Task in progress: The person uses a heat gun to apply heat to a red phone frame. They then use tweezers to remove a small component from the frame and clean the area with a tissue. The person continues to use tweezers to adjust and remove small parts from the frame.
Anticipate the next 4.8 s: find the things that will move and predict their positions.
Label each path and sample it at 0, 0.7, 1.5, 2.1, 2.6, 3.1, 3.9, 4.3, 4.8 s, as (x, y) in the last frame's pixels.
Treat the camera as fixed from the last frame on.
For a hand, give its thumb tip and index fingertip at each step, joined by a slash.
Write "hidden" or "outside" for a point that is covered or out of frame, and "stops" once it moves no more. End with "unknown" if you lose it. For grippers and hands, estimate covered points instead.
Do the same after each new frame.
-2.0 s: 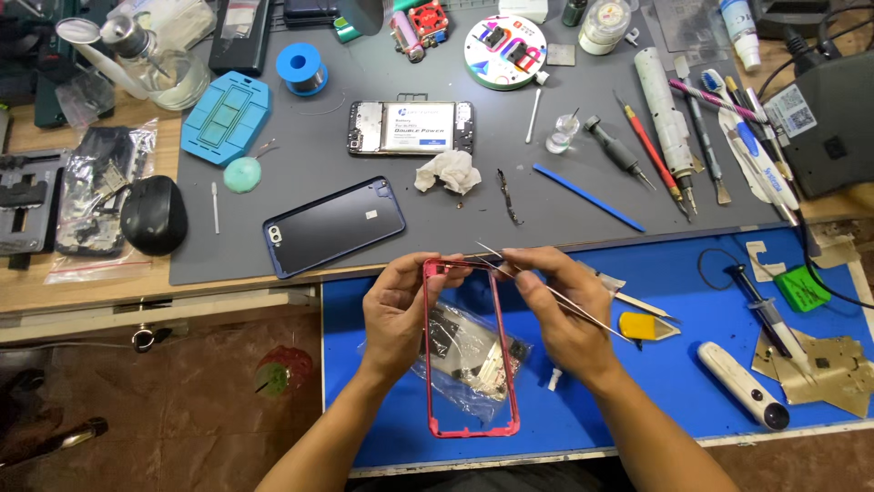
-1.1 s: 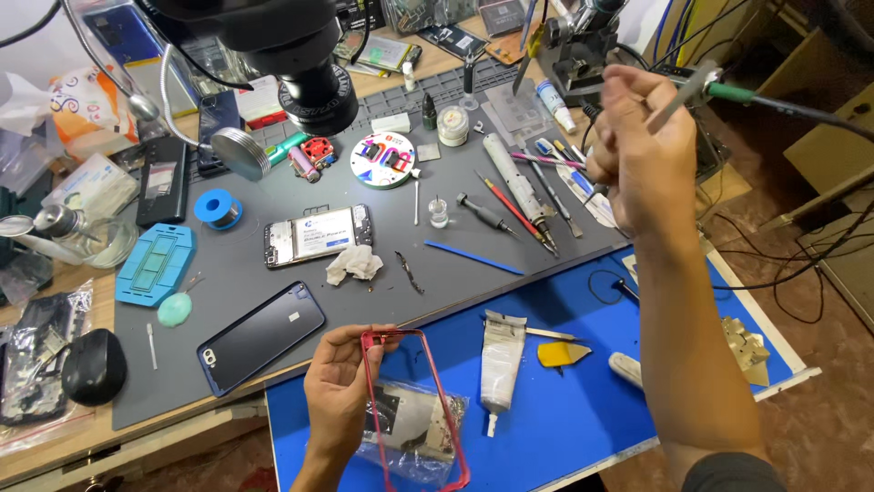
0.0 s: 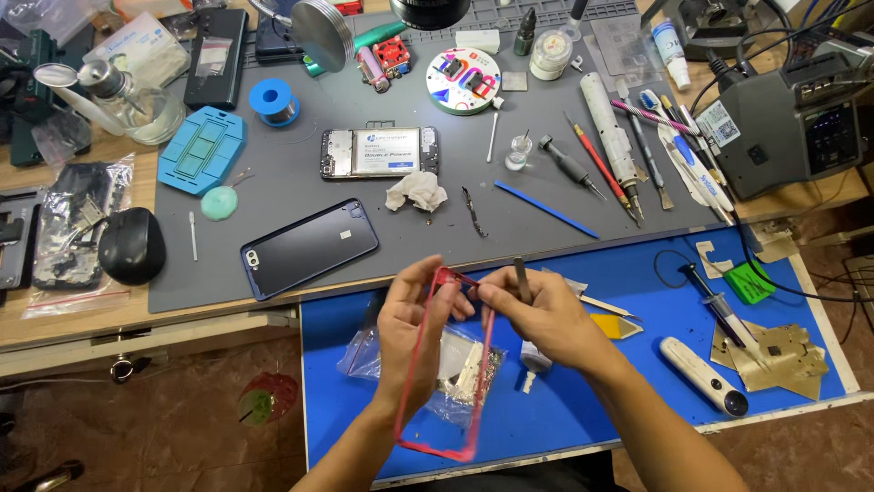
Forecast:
red phone frame: (452, 366) (462, 351) (471, 358) (490, 357) (496, 355) stops
metal tweezers: (522, 280) outside hidden hidden (680, 379) (649, 374) (640, 386) (653, 387) (653, 376)
black and teal heat gun: hidden hidden (807, 222) (622, 295) (607, 312) (603, 309) (593, 315) (600, 315) (608, 309)
left hand: (455, 286)/(445, 260) (443, 315)/(450, 302) (452, 315)/(450, 306) (450, 320)/(450, 312) (456, 322)/(454, 312) stops
right hand: (481, 289)/(480, 312) outside (769, 146)/(780, 171) (586, 297)/(607, 253) (569, 303)/(596, 271) (560, 297)/(579, 267) (552, 311)/(563, 279) (566, 316)/(581, 277) (567, 293)/(578, 268)

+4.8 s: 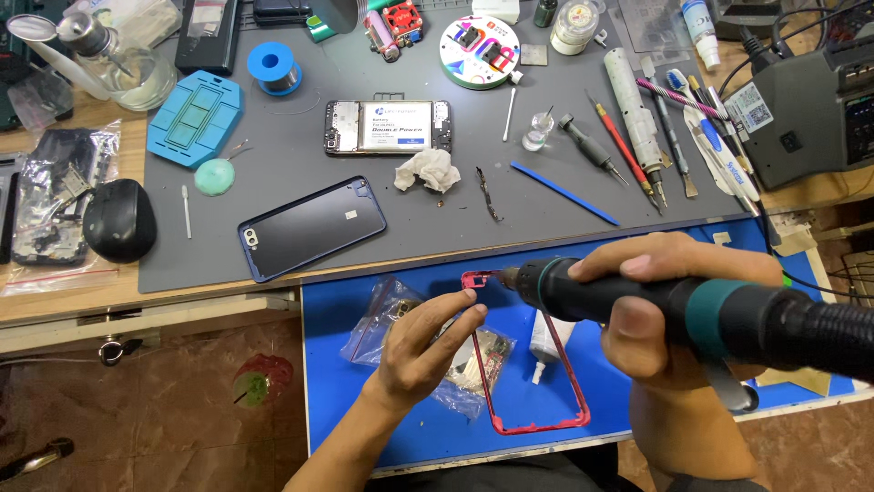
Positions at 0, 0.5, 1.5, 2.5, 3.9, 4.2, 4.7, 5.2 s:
red phone frame: (523, 353) (526, 355) (525, 355) (525, 355) (485, 317) (486, 319) (481, 316) (473, 308)
metal tweezers: (724, 383) (713, 387) (706, 382) (710, 407) hidden hidden outside (565, 232)
left hand: (474, 316)/(479, 308) (478, 319)/(481, 310) (476, 319)/(483, 310) (477, 318)/(481, 310) (447, 295)/(446, 274) (449, 293)/(447, 273) (441, 287)/(440, 272) (430, 280)/(437, 267)
right hand: (622, 287)/(632, 260) (612, 295)/(625, 268) (610, 294)/(623, 270) (611, 318)/(623, 282) unknown

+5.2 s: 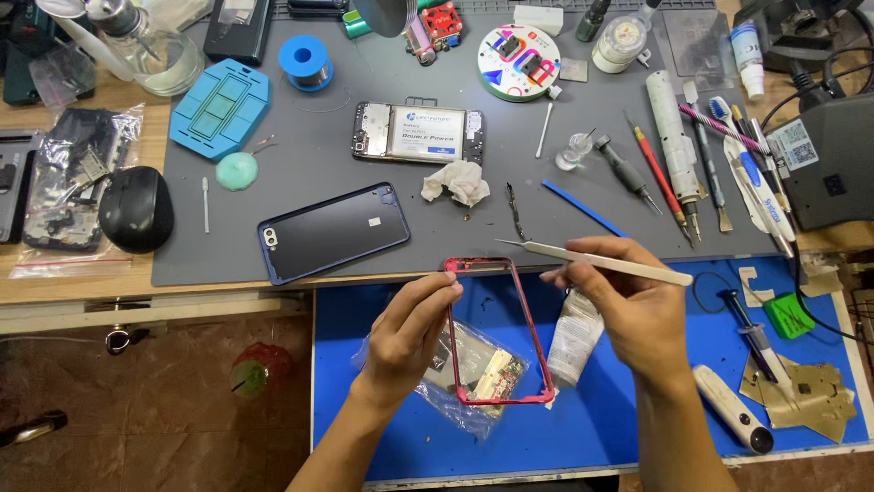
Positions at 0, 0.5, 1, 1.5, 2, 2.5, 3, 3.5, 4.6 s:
metal tweezers: (598, 261) (561, 283) (555, 293) stops
right hand: (568, 269)/(570, 247) (528, 276)/(549, 276) (522, 281)/(543, 283) stops

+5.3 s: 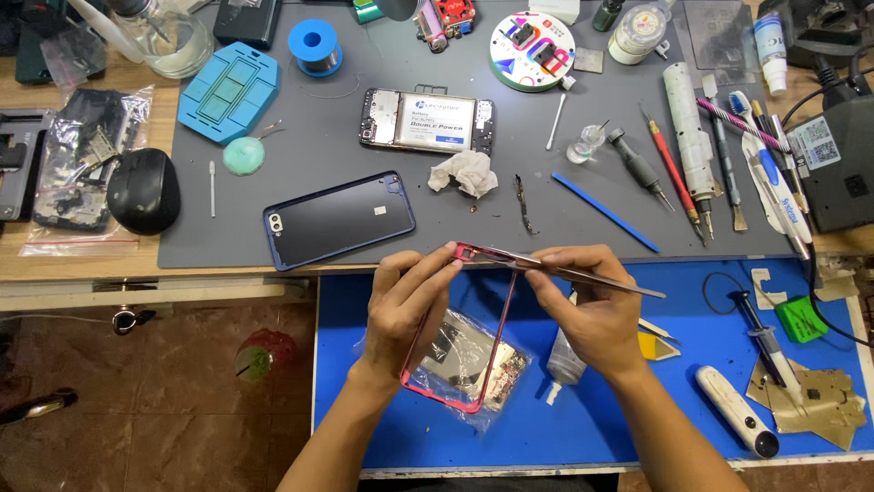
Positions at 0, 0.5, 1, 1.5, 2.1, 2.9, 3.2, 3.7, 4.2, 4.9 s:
metal tweezers: (574, 273) (563, 291) (550, 291) (550, 289) (546, 298) (551, 290) (551, 291) (546, 302) stops
right hand: (529, 273)/(549, 261) (515, 278)/(520, 264) (510, 280)/(510, 270) (510, 279)/(510, 270) (505, 286)/(501, 279) (510, 278)/(512, 271) (509, 279)/(511, 272) (501, 289)/(497, 283) stops

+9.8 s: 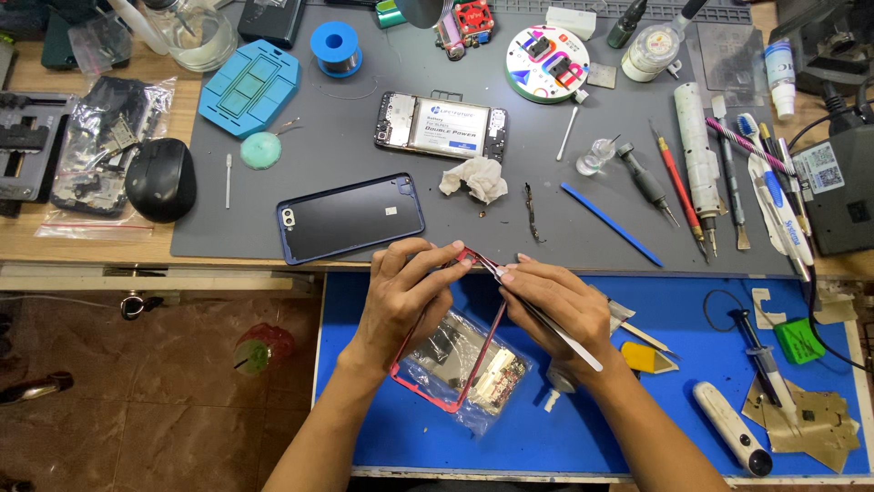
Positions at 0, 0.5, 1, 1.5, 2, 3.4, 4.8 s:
red phone frame: (451, 329) (453, 329) (454, 329) (453, 328) (453, 331) (493, 331) (492, 330)
metal tweezers: (539, 314) (541, 312) (540, 314) (543, 314) (552, 310) (574, 283) (574, 288)
left hand: (443, 275)/(469, 267) (442, 275)/(470, 266) (442, 275)/(470, 266) (441, 274)/(470, 265) (442, 276)/(470, 265) (485, 263)/(478, 253) (488, 261)/(478, 251)
right hand: (503, 289)/(500, 282) (503, 286)/(499, 281) (502, 285)/(499, 280) (506, 288)/(503, 281) (510, 287)/(510, 278) (510, 303)/(531, 264) (521, 307)/(540, 274)

